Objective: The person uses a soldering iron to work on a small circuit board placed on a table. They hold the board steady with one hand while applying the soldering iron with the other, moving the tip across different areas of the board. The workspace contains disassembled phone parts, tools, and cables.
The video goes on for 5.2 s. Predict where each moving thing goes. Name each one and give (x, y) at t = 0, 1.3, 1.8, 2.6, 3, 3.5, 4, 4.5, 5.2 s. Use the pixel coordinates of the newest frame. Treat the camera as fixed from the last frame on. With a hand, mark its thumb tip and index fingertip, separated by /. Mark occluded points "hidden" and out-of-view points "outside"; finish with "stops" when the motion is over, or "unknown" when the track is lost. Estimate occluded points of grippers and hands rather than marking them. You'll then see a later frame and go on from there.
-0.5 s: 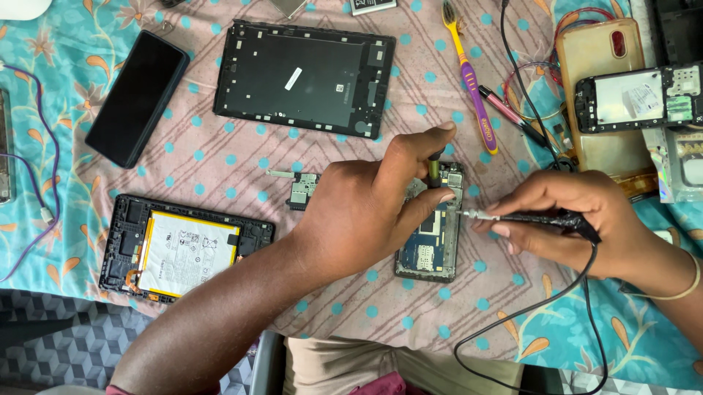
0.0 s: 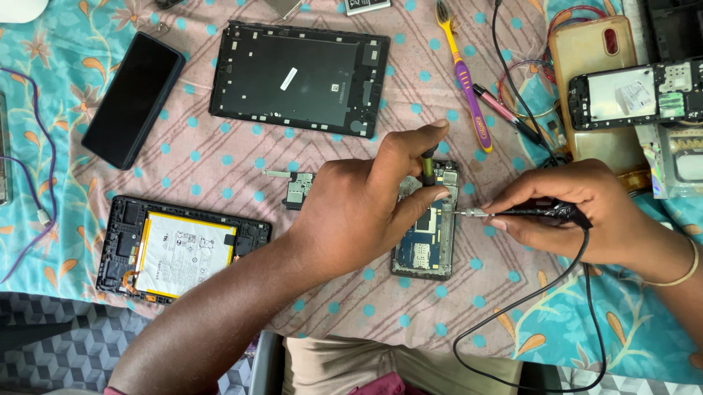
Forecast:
black corded soldering iron: (527, 213) (525, 213) (524, 214) (519, 231) (517, 234) (519, 237) (520, 229) (542, 207) (523, 248)
green and black pry tool: (428, 169) (431, 170) (431, 168) (432, 169) (432, 169) (434, 169) (434, 171) (393, 128) (383, 149)
left hand: (440, 197)/(429, 126) (440, 196)/(429, 124) (441, 196)/(431, 125) (440, 198)/(432, 126) (440, 198)/(429, 127) (441, 197)/(430, 126) (443, 198)/(435, 126) (403, 130)/(375, 53) (461, 234)/(482, 196)
right hand: (507, 229)/(496, 212) (504, 231)/(494, 216) (507, 235)/(494, 216) (500, 250)/(489, 231) (500, 253)/(490, 234) (501, 257)/(492, 241) (501, 249)/(491, 227) (521, 226)/(517, 206) (501, 235)/(509, 232)

